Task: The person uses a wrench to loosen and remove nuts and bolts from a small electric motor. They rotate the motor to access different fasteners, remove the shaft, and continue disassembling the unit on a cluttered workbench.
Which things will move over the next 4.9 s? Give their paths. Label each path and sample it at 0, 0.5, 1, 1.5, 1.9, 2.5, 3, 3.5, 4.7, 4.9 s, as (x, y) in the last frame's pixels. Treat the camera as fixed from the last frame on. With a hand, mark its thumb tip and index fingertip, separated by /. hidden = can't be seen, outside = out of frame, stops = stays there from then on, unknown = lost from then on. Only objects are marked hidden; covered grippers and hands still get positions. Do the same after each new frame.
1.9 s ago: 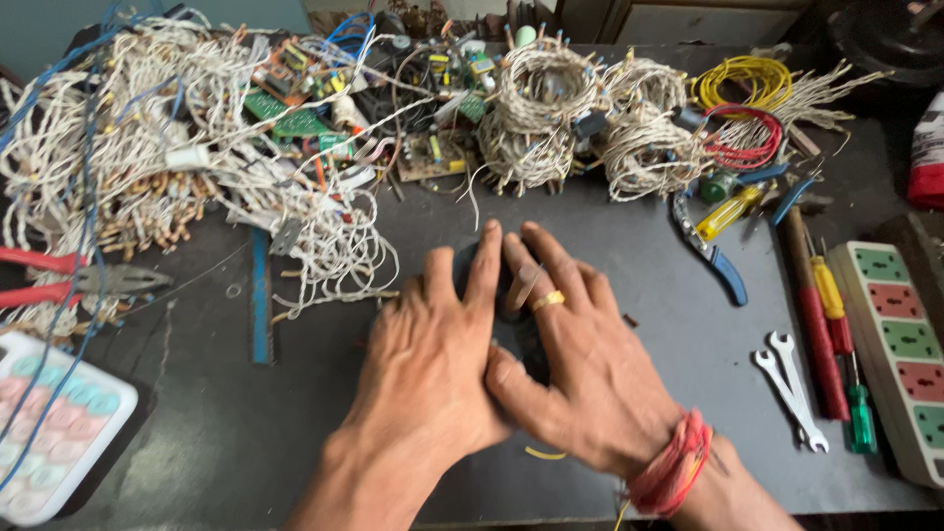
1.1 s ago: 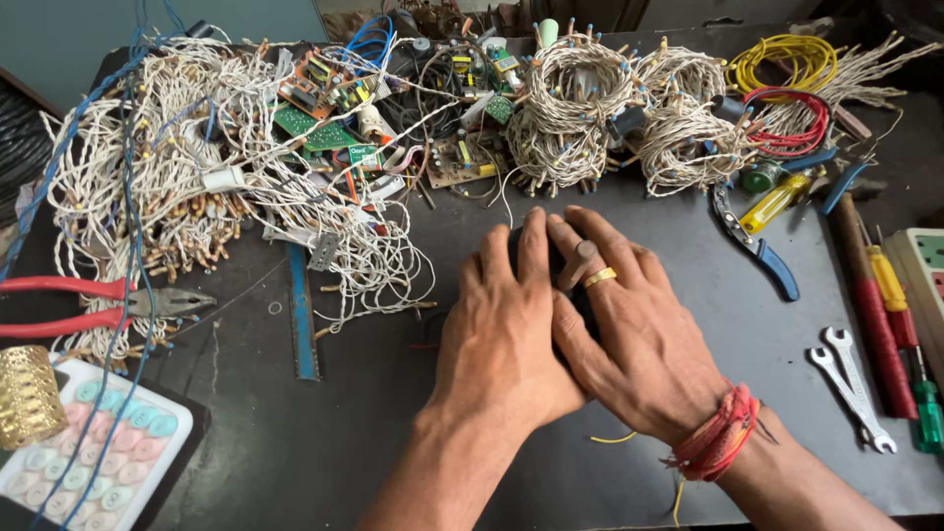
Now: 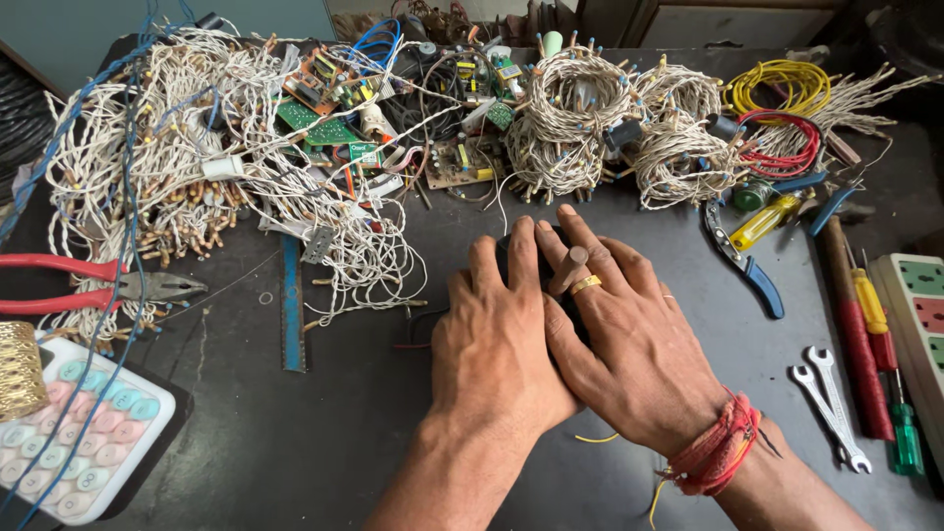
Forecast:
blue-grey electric motor: (543, 295) (543, 295) (543, 295) (569, 296) (550, 281) (586, 303) (581, 291) (560, 289) (533, 288) (533, 291)
small silver open-ended wrench: (830, 417) (830, 417) (817, 419) (767, 353) (663, 267) hidden hidden (716, 242) (668, 238) (672, 239)
left hand: (578, 354)/(517, 218) (607, 369)/(516, 211) (621, 368)/(522, 213) (621, 355)/(523, 207) (612, 330)/(497, 210) (609, 292)/(536, 272) (596, 270)/(501, 245) (551, 255)/(500, 255) (535, 269)/(458, 326) (533, 273)/(455, 337)
right hand: (552, 313)/(548, 230) (670, 325)/(685, 293) (818, 425)/(818, 410) (744, 355)/(777, 343) (669, 279)/(658, 290) (655, 252)/(663, 323) (637, 242)/(661, 324) (626, 254)/(632, 308) (597, 257)/(599, 252) (611, 248)/(611, 249)

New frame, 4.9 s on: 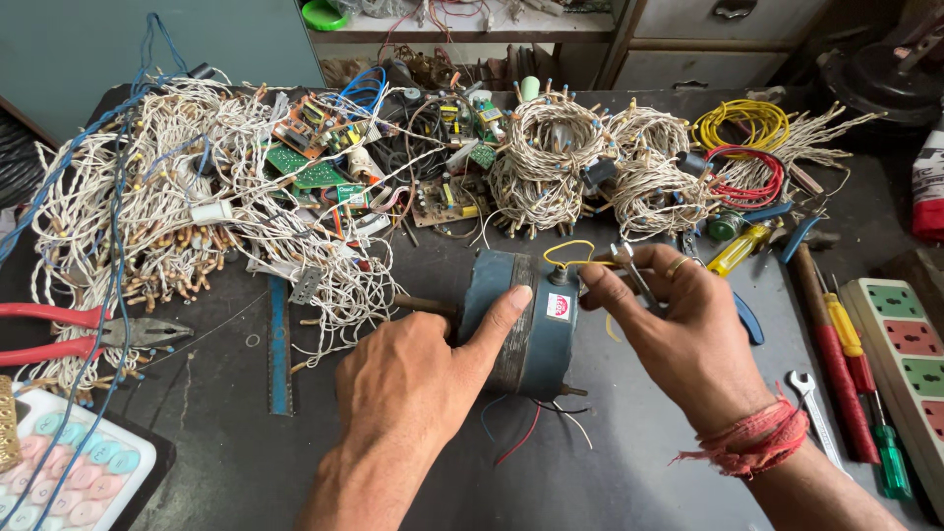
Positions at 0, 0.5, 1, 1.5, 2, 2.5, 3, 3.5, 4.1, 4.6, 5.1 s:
blue-grey electric motor: (519, 324) (530, 321) (524, 314) (529, 315) (526, 309) (524, 305) (522, 296) (525, 289) stops
small silver open-ended wrench: (640, 282) (639, 262) (636, 267) (634, 272) (598, 313) (773, 237) (636, 313) (654, 284) (661, 337) (660, 327) (644, 328)
left hand: (519, 304)/(445, 368) (557, 311)/(542, 246) (584, 360)/(527, 244) (558, 296)/(517, 229) (549, 288)/(502, 229) (559, 310)/(492, 226) (554, 289)/(482, 227) (558, 285)/(475, 224) stops
right hand: (593, 277)/(593, 279) (609, 261)/(590, 252) (611, 260)/(584, 280) (645, 273)/(630, 289) (600, 313)/(601, 320) (717, 236)/(730, 256) (583, 330)/(591, 333) (611, 282)/(598, 295) (630, 338)/(639, 322) (646, 336)/(651, 319) (622, 333)/(631, 318)

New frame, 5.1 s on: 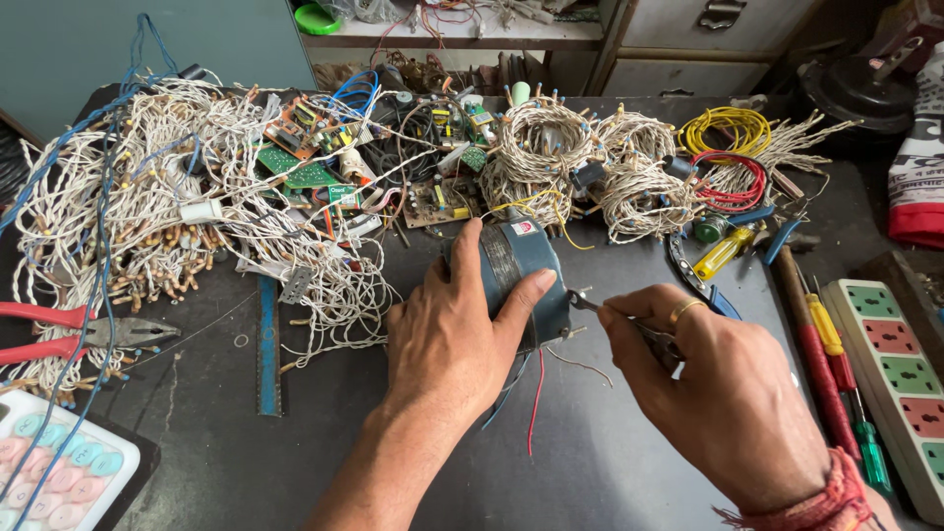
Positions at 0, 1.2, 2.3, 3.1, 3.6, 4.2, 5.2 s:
small silver open-ended wrench: (631, 324) (633, 289) (620, 275) (513, 522) (532, 504) (611, 266) (603, 259)
left hand: (545, 284)/(467, 221) (548, 283)/(468, 221) (553, 284)/(479, 219) (532, 257)/(467, 212) (536, 269)/(469, 216) (546, 288)/(475, 224) (558, 316)/(495, 233)
right hand: (609, 330)/(618, 316) (647, 279)/(625, 286) (593, 289)/(611, 294) (559, 495)/(536, 494) (564, 501)/(512, 454) (620, 238)/(632, 194) (572, 242)/(575, 194)

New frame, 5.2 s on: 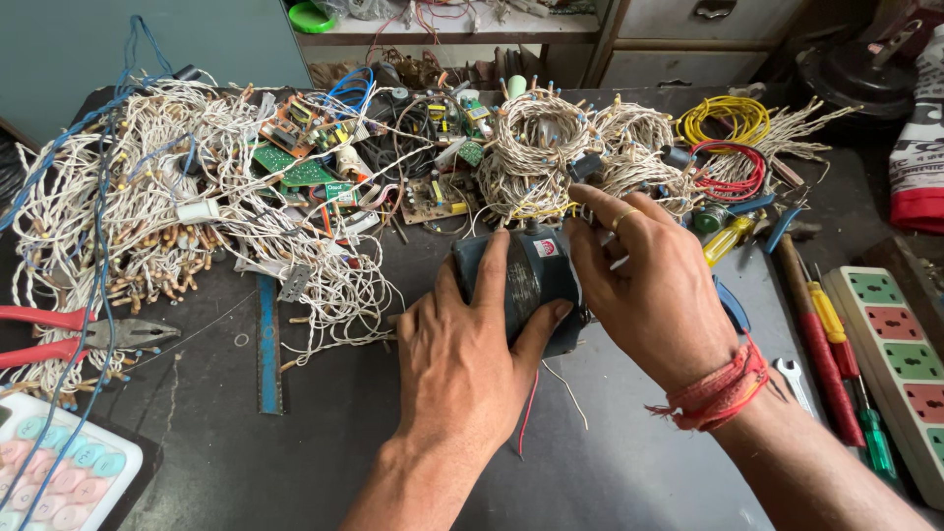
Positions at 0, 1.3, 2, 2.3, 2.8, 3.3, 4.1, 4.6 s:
small silver open-ended wrench: (602, 254) (587, 258) (614, 331) (618, 330) (624, 289) (638, 277) stops
left hand: (558, 311)/(493, 229) (561, 310)/(496, 225) (547, 280)/(479, 215) (547, 285)/(483, 219) (552, 293)/(487, 220) stops
right hand: (570, 236)/(573, 189) (572, 253)/(565, 229) (618, 360)/(621, 345) (614, 333)/(626, 332) (584, 283)/(595, 328) (594, 301)/(593, 319) (592, 312)/(583, 308) (590, 311)/(587, 319)

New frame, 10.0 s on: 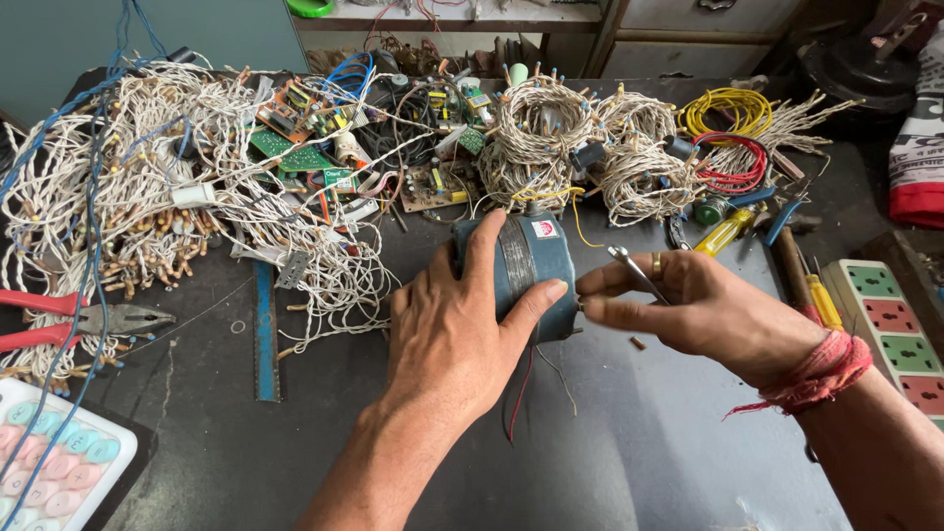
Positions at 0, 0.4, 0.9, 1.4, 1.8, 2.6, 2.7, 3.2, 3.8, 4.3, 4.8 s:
right hand: (594, 311)/(584, 306) (591, 317)/(590, 313) (601, 316)/(592, 315) (602, 307)/(617, 329) (599, 307)/(601, 316) (596, 315)/(588, 310) (595, 311)/(597, 314) (596, 308)/(586, 306) (603, 305)/(598, 312) (597, 317)/(598, 322) (596, 318)/(591, 310)

